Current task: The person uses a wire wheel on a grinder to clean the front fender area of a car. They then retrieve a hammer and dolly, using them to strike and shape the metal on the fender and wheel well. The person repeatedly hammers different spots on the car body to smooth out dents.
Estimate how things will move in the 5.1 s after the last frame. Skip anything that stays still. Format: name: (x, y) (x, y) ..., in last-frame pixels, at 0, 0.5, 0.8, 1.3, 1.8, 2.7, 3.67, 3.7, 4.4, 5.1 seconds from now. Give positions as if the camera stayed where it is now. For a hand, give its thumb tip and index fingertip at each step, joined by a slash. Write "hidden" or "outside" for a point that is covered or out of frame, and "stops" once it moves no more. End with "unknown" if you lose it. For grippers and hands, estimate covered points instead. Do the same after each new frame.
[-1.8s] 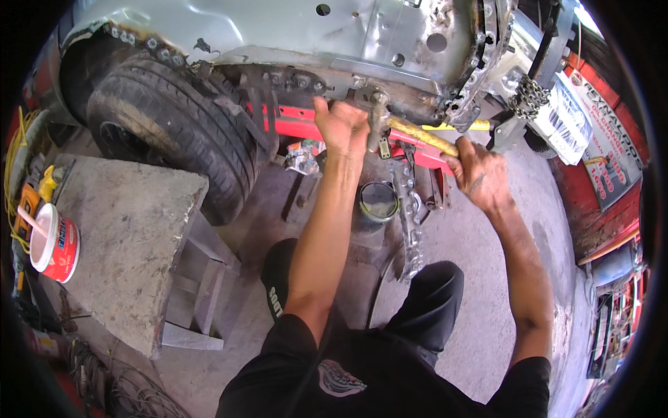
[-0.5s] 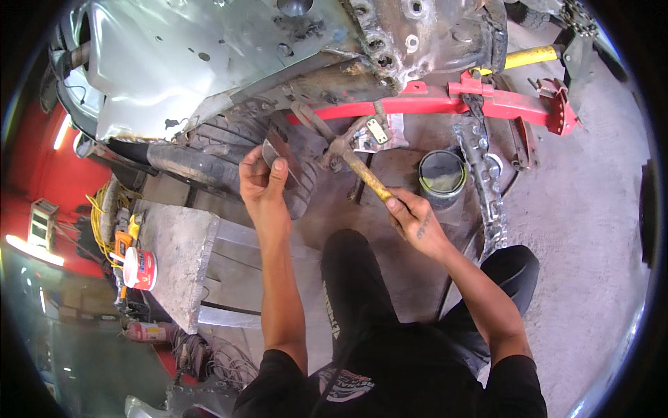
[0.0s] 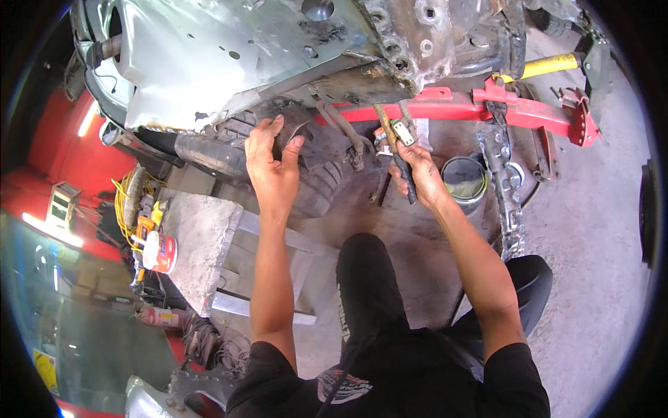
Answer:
yellow-handled hammer: (390, 138) (381, 133) (393, 134) (386, 133) (369, 131) (384, 133) (446, 195) (448, 199) (441, 164) (388, 131)
metal dolly block: (291, 134) (297, 119) (296, 120) (295, 123) (295, 123) (299, 121) (334, 161) (338, 160) (299, 130) (299, 113)
left hand: (299, 138)/(282, 120) (312, 133)/(297, 109) (310, 132)/(297, 109) (310, 134)/(299, 112) (309, 135)/(297, 113) (313, 131)/(301, 110) (313, 161)/(338, 145) (316, 158)/(342, 142) (302, 131)/(294, 116) (311, 111)/(291, 101)
right hand: (401, 143)/(384, 146) (393, 143)/(384, 151) (396, 139)/(386, 142) (394, 135)/(384, 141) (380, 144)/(370, 153) (392, 139)/(379, 145) (453, 217)/(455, 230) (455, 224)/(457, 234) (453, 199)/(452, 199) (403, 135)/(388, 148)

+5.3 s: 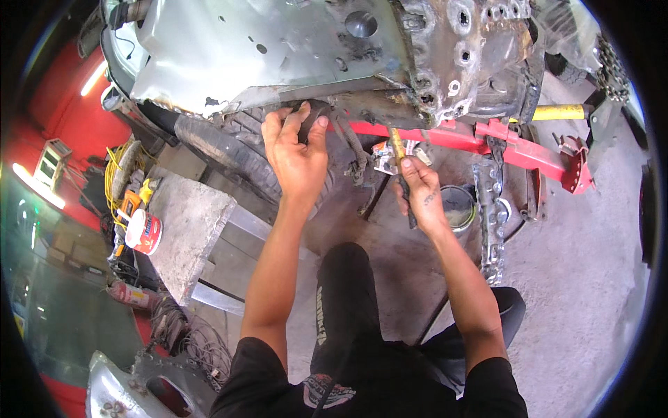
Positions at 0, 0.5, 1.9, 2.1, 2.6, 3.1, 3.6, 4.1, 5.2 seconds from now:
yellow-handled hammer: (399, 154) (395, 160) (363, 133) (363, 171) (377, 156) (370, 142) (382, 138) (371, 143) (474, 224)
metal dolly block: (311, 120) (307, 128) (361, 117) (360, 117) (358, 118) (356, 118) (359, 118) hidden (420, 244)
left hand: (324, 120)/(306, 107) (311, 127)/(304, 117) (353, 106)/(362, 91) (349, 108)/(360, 90) (355, 109)/(359, 97) (355, 107)/(357, 97) (357, 107)/(366, 101) (351, 111)/(360, 108) (414, 234)/(430, 229)
right hand: (407, 155)/(391, 164) (400, 179)/(397, 184) (405, 171)/(374, 139) (406, 185)/(370, 154) (408, 183)/(383, 153) (408, 173)/(387, 138) (425, 174)/(402, 140) (415, 177)/(398, 139) (465, 245)/(472, 238)

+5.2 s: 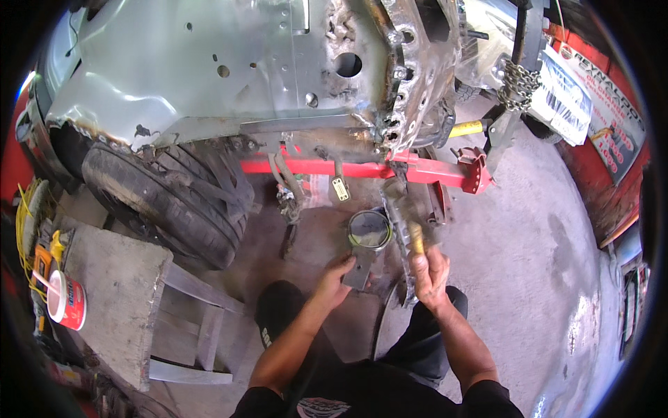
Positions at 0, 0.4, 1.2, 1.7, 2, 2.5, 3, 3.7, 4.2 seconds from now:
yellow-handled hammer: (414, 236) (428, 194) (429, 200) (430, 203) (426, 203) (422, 204) (414, 178) (395, 145) (390, 149)
metal dolly block: (359, 268) (365, 299) (357, 305) (356, 302) (353, 302) (347, 301) (354, 306) stops
left hand: (352, 259)/(364, 252) (365, 294)/(370, 290) (360, 303)/(362, 298) (360, 301)/(361, 297) (355, 299)/(357, 295) (348, 297)/(348, 295) (356, 301)/(355, 297) stops
right hand: (414, 255)/(414, 249) (406, 215)/(406, 217) (404, 220)/(397, 221) (407, 223)/(398, 231) (403, 223)/(394, 228) (402, 220)/(401, 223) (389, 192)/(395, 192) (389, 177)/(399, 174) (380, 176)/(390, 171)

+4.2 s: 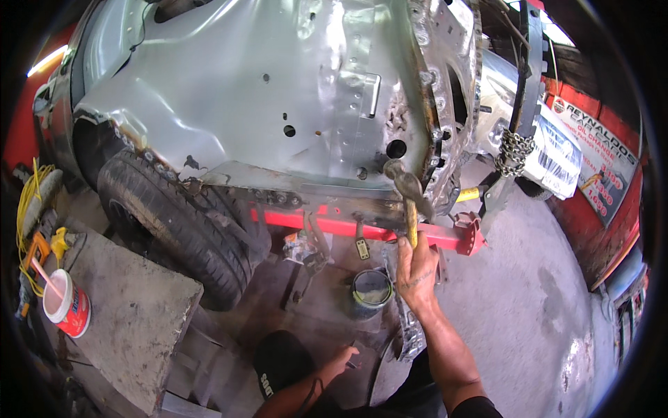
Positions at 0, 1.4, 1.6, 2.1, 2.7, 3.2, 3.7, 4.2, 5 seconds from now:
yellow-handled hammer: (411, 217) (481, 161) (438, 154) (456, 142) (420, 159) (431, 148) (465, 91) (424, 82) (403, 82)
left hand: (357, 352)/(358, 351) (363, 342)/(363, 340) (364, 342)/(364, 342) (363, 343)/(363, 343) (362, 344)/(361, 343) (359, 341)/(358, 340) stops
right hand: (402, 240)/(409, 235) (476, 195)/(477, 152) (471, 192)/(461, 155) (474, 182)/(465, 141) (453, 195)/(440, 153) (459, 189)/(453, 149) (471, 133)/(461, 82) (468, 135)/(453, 87) (450, 136)/(424, 84)

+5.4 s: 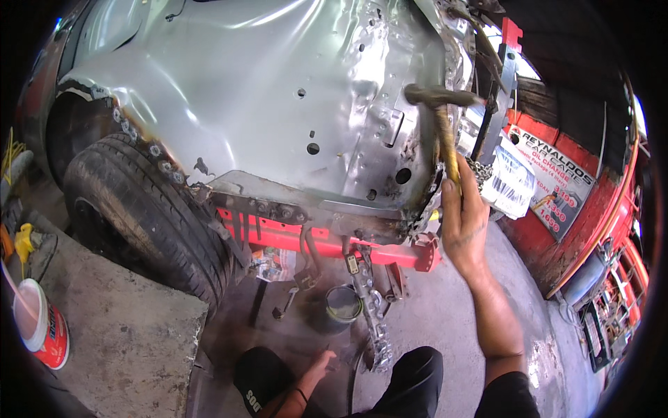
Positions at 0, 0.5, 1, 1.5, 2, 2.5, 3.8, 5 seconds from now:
yellow-handled hammer: (447, 141) (448, 164) (366, 171) (323, 143) (367, 158) (395, 149) (392, 136) (401, 142)
metal dolly block: (333, 361) (328, 363) (323, 363) (316, 367) (316, 366) (324, 363) (331, 359) (329, 356)
left hand: (334, 354)/(334, 352) (328, 356)/(330, 355) (324, 359)/(325, 358) (316, 362)/(319, 362) (316, 363)/(319, 363) (326, 359)/(327, 358) (335, 352)/(334, 353) (329, 346)/(329, 348)
right hand: (443, 188)/(452, 156) (398, 214)/(408, 183) (338, 217)/(324, 219) (288, 204)/(285, 209) (313, 201)/(307, 206) (352, 188)/(336, 199) (383, 181)/(370, 187) (397, 183)/(384, 185)

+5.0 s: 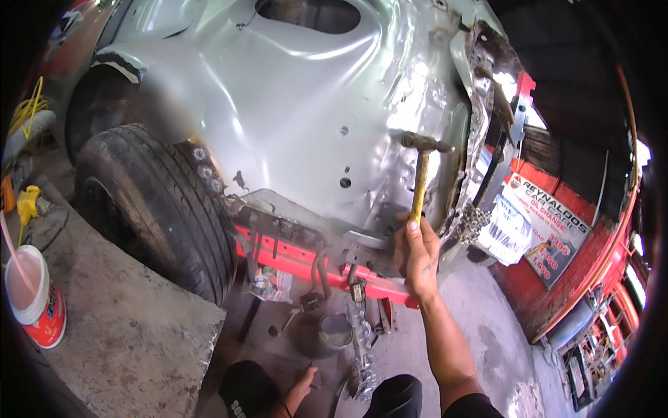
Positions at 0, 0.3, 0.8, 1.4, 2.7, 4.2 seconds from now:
yellow-handled hammer: (421, 183) (421, 181) (433, 206) (341, 369) (338, 380) (381, 410)
metal dolly block: (315, 376) (313, 377) (310, 375) (311, 381) (323, 403) outside
left hand: (316, 366)/(316, 369) (316, 366)/(314, 367) (314, 366)/(314, 368) (313, 371)/(314, 372) (324, 398)/(320, 396) outside
right hand: (413, 220)/(400, 219) (415, 219)/(400, 217) (414, 246)/(402, 246) (349, 383)/(353, 380) (336, 395)/(333, 394) outside

